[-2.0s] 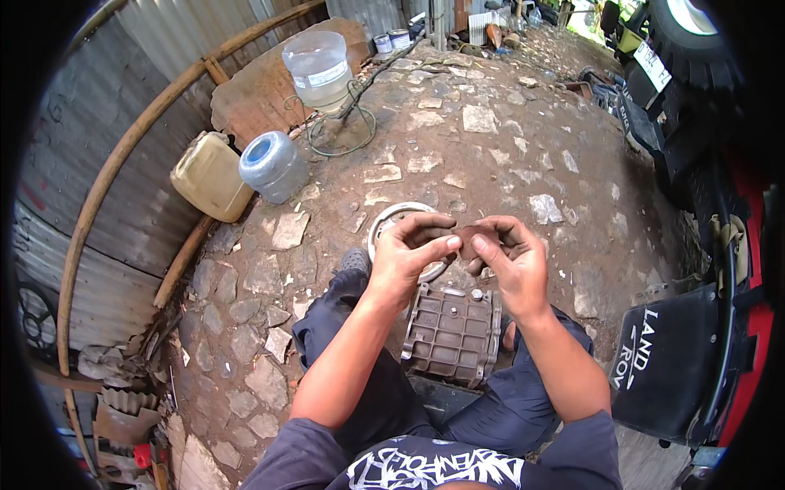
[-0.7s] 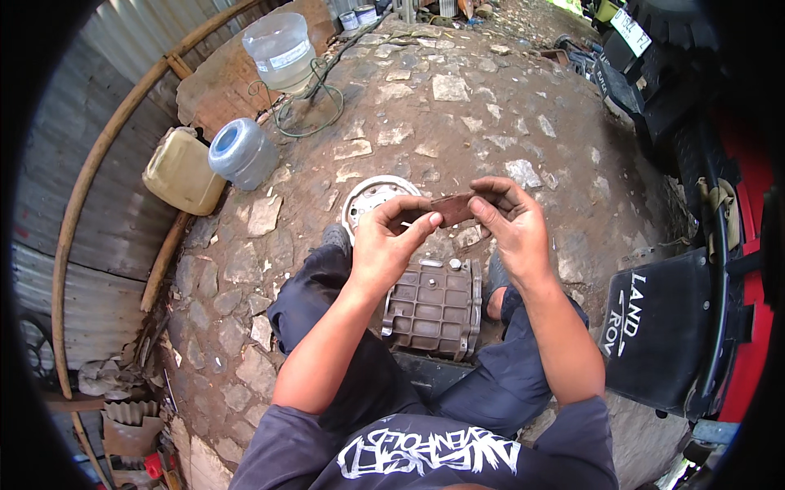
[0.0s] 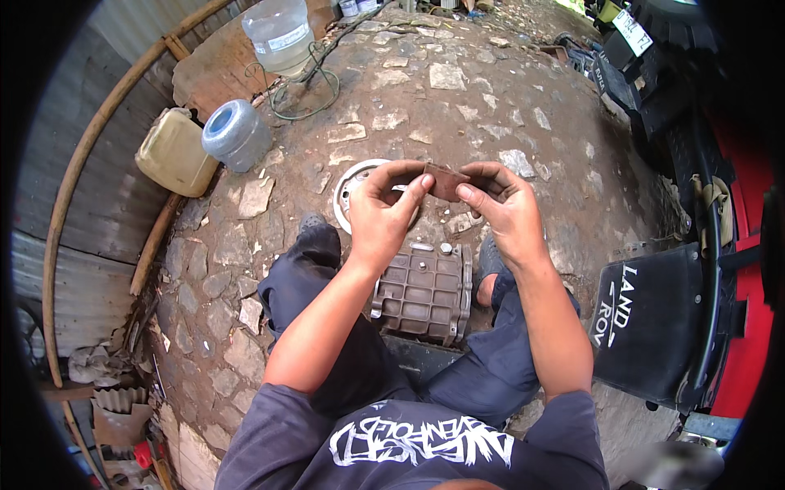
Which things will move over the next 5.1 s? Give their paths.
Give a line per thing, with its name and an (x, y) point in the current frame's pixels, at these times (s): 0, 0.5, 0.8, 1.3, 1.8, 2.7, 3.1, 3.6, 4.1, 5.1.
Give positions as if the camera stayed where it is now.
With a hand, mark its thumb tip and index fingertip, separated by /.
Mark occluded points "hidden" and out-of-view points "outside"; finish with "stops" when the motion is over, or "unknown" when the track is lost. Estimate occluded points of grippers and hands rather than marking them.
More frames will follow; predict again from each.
small brown piece of sandpaper: (445, 183) (443, 193) (444, 194) (444, 199) (441, 192) (429, 187) (399, 222) hidden hidden hidden
left hand: (429, 180)/(422, 170) (434, 187)/(432, 177) (432, 182)/(433, 174) (438, 191)/(437, 182) (432, 193)/(432, 181) (424, 193)/(422, 184) (407, 233)/(399, 228) (414, 259)/(405, 256) (412, 259)/(396, 261) (414, 254)/(397, 255)
right hand: (460, 189)/(461, 172) (457, 187)/(452, 174) (456, 188)/(453, 171) (456, 190)/(455, 173) (440, 210)/(449, 186) (424, 203)/(439, 176) (444, 216)/(466, 199) (450, 261)/(467, 254) stops

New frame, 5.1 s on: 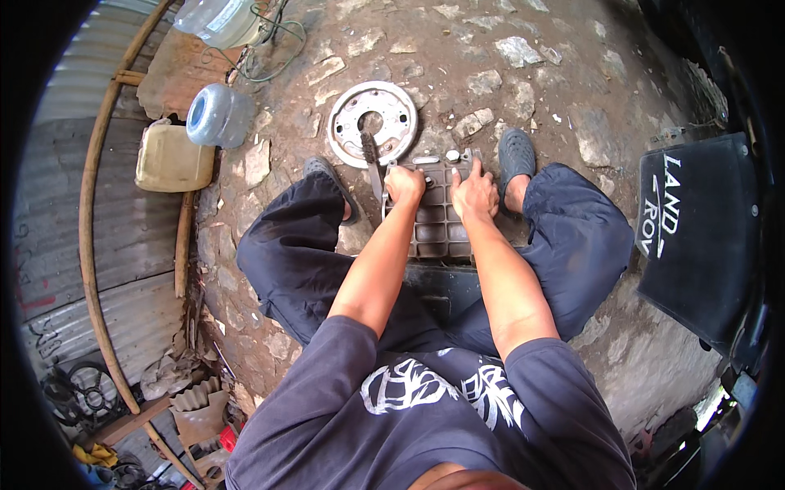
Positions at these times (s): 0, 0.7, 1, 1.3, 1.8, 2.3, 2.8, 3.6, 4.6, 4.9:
small brown piece of sandpaper: hidden hidden hidden hidden hidden hidden hidden (295, 60) (376, 40) (383, 42)
left hand: (422, 171)/(405, 176) (421, 170)/(406, 175) (420, 172)/(404, 176) (426, 175)/(407, 180) (426, 173)/(407, 179) (420, 171)/(406, 179) (420, 158)/(419, 166) (277, 60)/(291, 43) (357, 47)/(349, 36) (367, 55)/(367, 43)
right hand: (456, 173)/(478, 162) (453, 172)/(477, 159) (454, 172)/(477, 159) (454, 173)/(478, 160) (454, 173)/(479, 161) (453, 173)/(478, 159) (455, 173)/(480, 159) (313, 46)/(308, 10) (387, 47)/(387, 37) (393, 55)/(391, 44)

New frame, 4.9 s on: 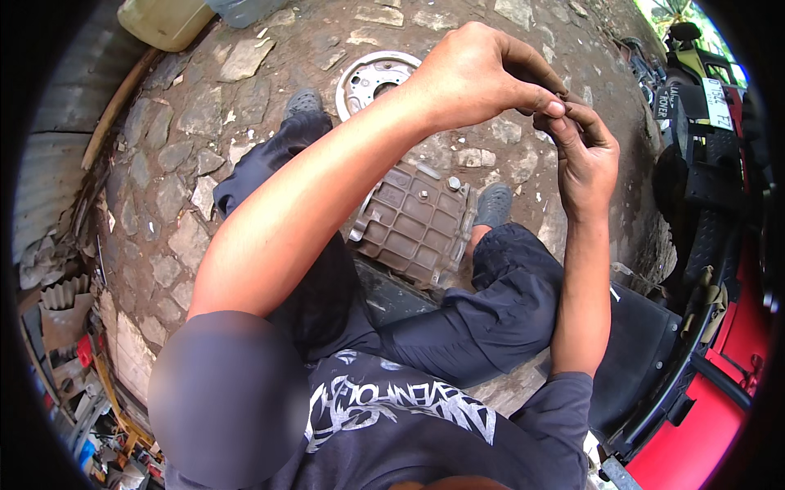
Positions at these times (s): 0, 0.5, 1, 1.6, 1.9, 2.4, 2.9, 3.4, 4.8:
small brown piece of sandpaper: (561, 104) (550, 107) (527, 117) (447, 177) (449, 190) (447, 201) (449, 195) (453, 191) (441, 184)
left hand: (554, 110)/(549, 88) (539, 105)/(539, 93) (516, 112)/(515, 97) (387, 184)/(371, 193) (386, 167)/(382, 175) (396, 176)/(383, 181) (397, 177)/(383, 182) (396, 177)/(378, 183) (389, 180)/(383, 190)
right hand: (551, 117)/(553, 103) (537, 118)/(558, 94) (522, 129)/(530, 113) (435, 181)/(443, 169) (435, 194)/(447, 183) (435, 198)/(447, 193) (435, 192)/(447, 188) stops

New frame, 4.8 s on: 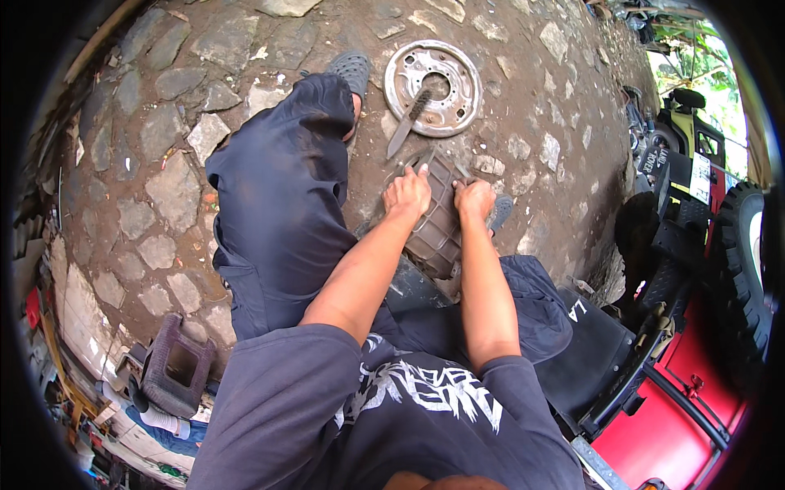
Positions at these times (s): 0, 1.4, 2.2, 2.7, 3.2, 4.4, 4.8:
small brown piece of sandpaper: (464, 183) (465, 179) (618, 182) (626, 183) (632, 198) (622, 212) (626, 193)
left hand: (424, 169)/(408, 174) (424, 163)/(413, 177) (619, 181)/(613, 164) (629, 189)/(626, 164) (631, 198)/(630, 178) (624, 224)/(632, 207) (626, 203)/(625, 186)
right hand: (457, 184)/(467, 184) (457, 180)/(466, 180) (624, 184)/(615, 165) (622, 195)/(629, 174) (628, 206)/(647, 185) (607, 209)/(619, 213) (616, 200)/(627, 196)

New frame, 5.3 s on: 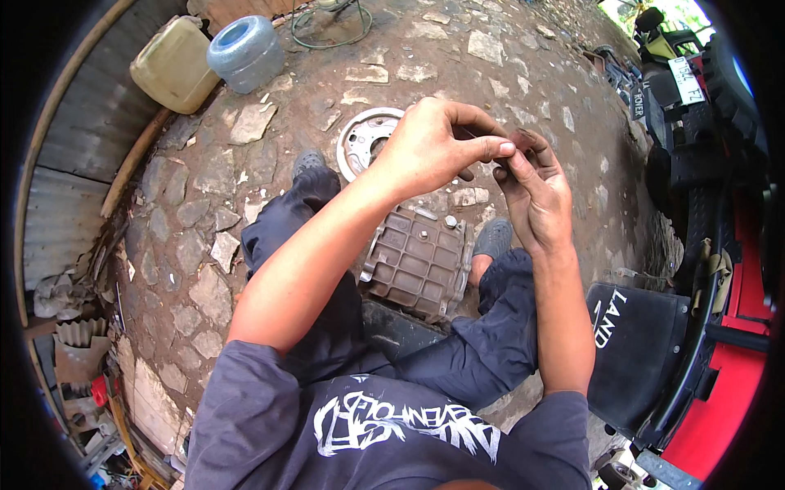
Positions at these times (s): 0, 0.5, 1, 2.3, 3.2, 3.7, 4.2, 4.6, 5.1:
small brown piece of sandpaper: (509, 147) (513, 144) (509, 159) (508, 159) (498, 159) (500, 157) (515, 156) stops
left hand: (506, 146)/(497, 136) (504, 167)/(515, 112) (498, 175)/(517, 131) (504, 164)/(493, 148) (489, 171)/(489, 150) (487, 167)/(495, 147) (495, 167)/(497, 146) (491, 168)/(490, 147) (498, 165)/(491, 145)
right hand: (516, 155)/(521, 133) (527, 152)/(516, 131) (523, 154)/(511, 137) (513, 166)/(520, 162) (504, 168)/(505, 157) (505, 165)/(507, 154) (515, 160)/(513, 148) (506, 161)/(506, 148) (513, 157)/(507, 146)

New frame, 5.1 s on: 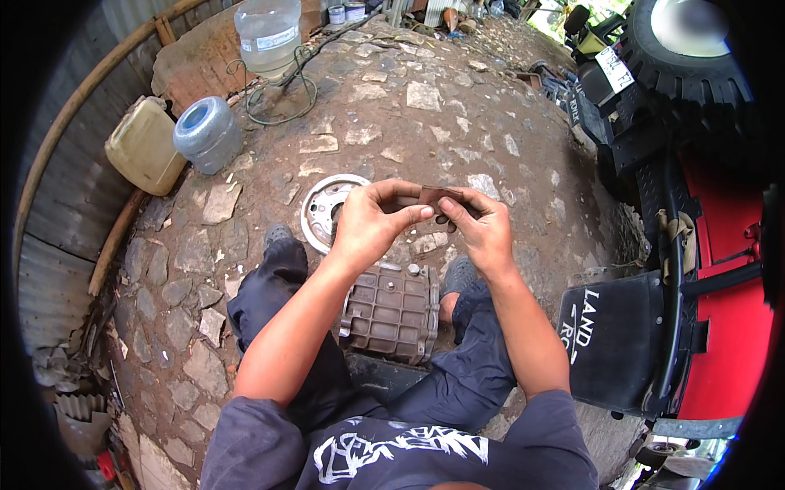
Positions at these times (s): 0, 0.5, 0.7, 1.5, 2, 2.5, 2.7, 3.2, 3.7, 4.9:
small brown piece of sandpaper: (439, 200) (438, 199) (442, 196) (436, 203) (444, 201) (433, 206) (438, 201) (404, 246) (409, 283) (405, 268)
left hand: (428, 212)/(422, 196) (427, 212)/(422, 195) (421, 201)/(418, 187) (422, 202)/(418, 192) (435, 214)/(429, 199) (430, 216)/(426, 205) (430, 206)/(421, 198) (367, 268)/(351, 265) (366, 291)/(357, 293) (369, 291)/(356, 297)
right hand: (441, 202)/(436, 193) (443, 202)/(437, 188) (449, 198)/(444, 186) (440, 208)/(436, 194) (446, 211)/(450, 203) (434, 223)/(441, 207) (440, 213)/(444, 187) (390, 255)/(394, 248) (398, 285)/(405, 279) (399, 276)/(408, 271)

